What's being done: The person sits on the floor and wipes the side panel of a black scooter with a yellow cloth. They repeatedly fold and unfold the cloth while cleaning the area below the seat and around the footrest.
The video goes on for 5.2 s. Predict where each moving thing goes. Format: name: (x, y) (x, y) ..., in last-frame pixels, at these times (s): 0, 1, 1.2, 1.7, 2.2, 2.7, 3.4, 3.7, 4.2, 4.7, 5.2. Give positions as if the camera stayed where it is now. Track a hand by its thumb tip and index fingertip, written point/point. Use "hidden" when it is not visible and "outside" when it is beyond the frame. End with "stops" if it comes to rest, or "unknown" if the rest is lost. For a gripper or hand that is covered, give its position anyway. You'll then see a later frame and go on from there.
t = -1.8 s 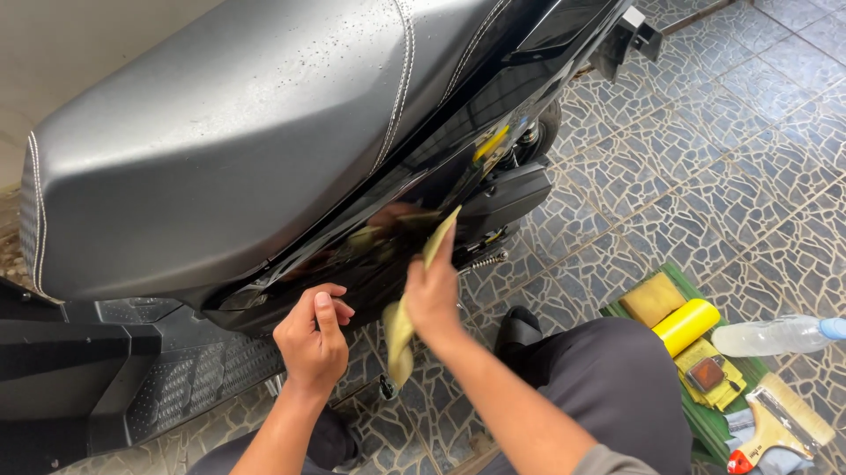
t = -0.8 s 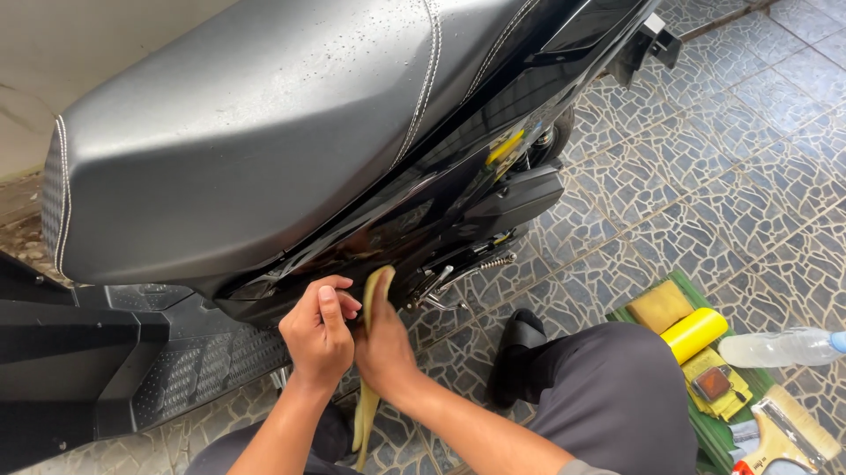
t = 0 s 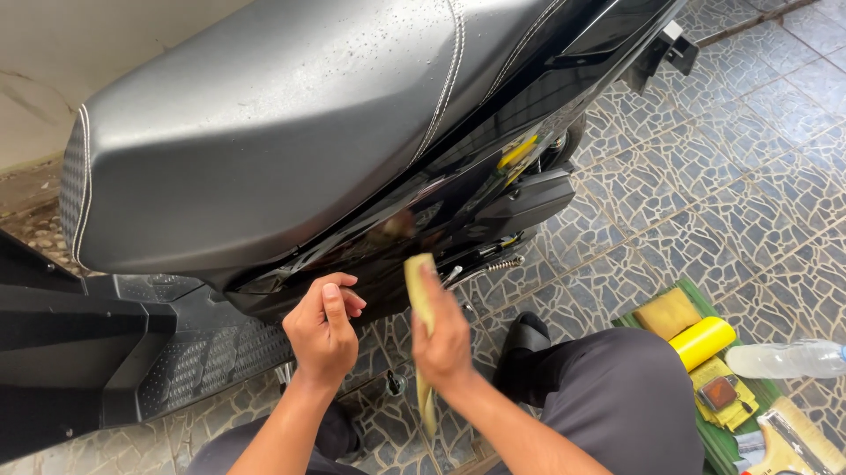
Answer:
yellow chamois cloth: (422, 306) (357, 338) (414, 294) (397, 284) (338, 313) (301, 337) (344, 296) (366, 287) (399, 282) (431, 282) (471, 392)
left hand: (328, 288)/(355, 283) (255, 319)/(312, 288) (241, 320)/(301, 291) (196, 329)/(265, 297) (174, 336)/(242, 304) (168, 338)/(237, 307) (175, 337)/(242, 308) (186, 335)/(250, 311) (205, 330)/(265, 309) (205, 330)/(265, 309) (399, 354)/(387, 301)
right hand: (417, 310)/(424, 269) (357, 328)/(354, 283) (411, 287)/(438, 245) (393, 291)/(412, 247) (339, 320)/(338, 276) (315, 352)/(284, 319) (353, 296)/(313, 275) (376, 288)/(342, 266) (406, 286)/(380, 258) (433, 283)/(408, 252) (422, 354)/(400, 327)

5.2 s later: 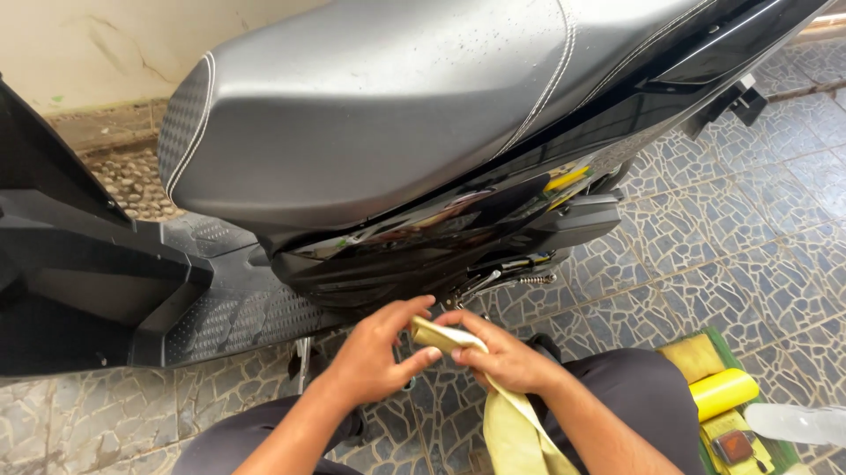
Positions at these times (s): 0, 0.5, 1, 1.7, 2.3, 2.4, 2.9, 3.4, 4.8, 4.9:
yellow chamois cloth: (500, 402) (455, 364) (430, 344) (478, 352) (518, 367) (548, 338) (534, 404) (543, 390) (527, 381) (523, 385)
left hand: (438, 351)/(434, 298) (431, 324)/(422, 329) (420, 298)/(413, 291) (447, 320)/(467, 335) (504, 351)/(511, 341) (516, 357)/(529, 359) (527, 357)/(537, 332) (526, 364)/(543, 368) (517, 355)/(514, 359) (525, 364)/(518, 365)
right hand: (454, 356)/(436, 327) (435, 378)/(435, 347) (444, 342)/(431, 342) (509, 349)/(491, 315) (541, 361)/(528, 333) (565, 376)/(557, 345) (567, 383)/(564, 361) (575, 369)/(569, 365) (554, 380)/(524, 350) (521, 384)/(521, 358)

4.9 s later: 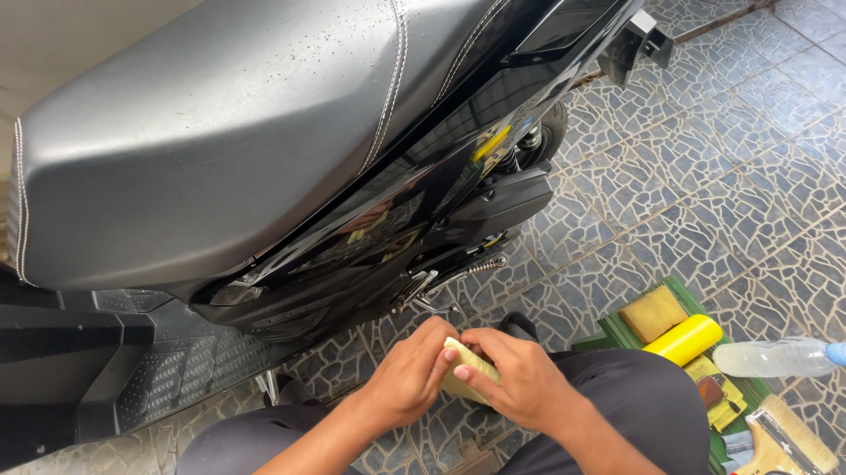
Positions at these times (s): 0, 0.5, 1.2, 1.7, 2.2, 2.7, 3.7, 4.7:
yellow chamois cloth: (464, 371) (456, 378) (470, 393) (457, 349) (445, 338) (456, 321) (452, 326) (350, 288)
left hand: (454, 352)/(460, 351) (470, 387)/(454, 387) (470, 389)/(447, 404) (445, 344)/(461, 342) (439, 330)/(441, 321) (433, 326)/(429, 291) (424, 339)/(426, 311) (340, 310)/(325, 310)
right hand: (460, 371)/(464, 341) (462, 366)/(464, 355) (473, 355)/(481, 343) (484, 335)/(466, 326) (472, 335)/(455, 331) (477, 331)/(469, 311) (474, 340)/(472, 316) (350, 278)/(352, 271)

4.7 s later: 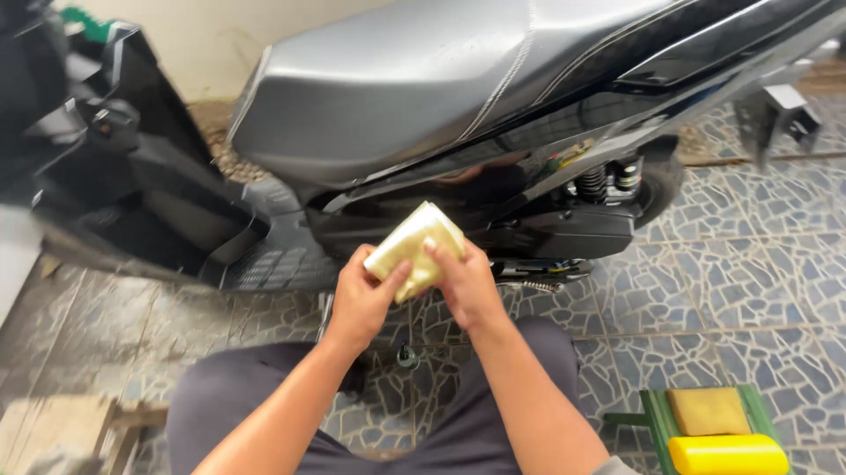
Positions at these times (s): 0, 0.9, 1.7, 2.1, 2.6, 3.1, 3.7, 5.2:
yellow chamois cloth: (416, 251) (372, 281) (395, 318) (399, 289) (379, 276) (380, 276) (392, 266) (374, 286)
left hand: (402, 264)/(390, 262) (374, 307)/(369, 295) (368, 325)/(381, 309) (384, 289)/(390, 277) (373, 275)/(377, 268) (374, 276)/(379, 265) (379, 272)/(381, 255) (377, 279)/(401, 285)
right hand: (420, 240)/(424, 238) (357, 284)/(373, 284) (393, 327)/(412, 305) (405, 288)/(409, 274) (385, 283)/(381, 252) (379, 296)/(382, 248) (390, 275)/(398, 267) (363, 311)/(364, 263)

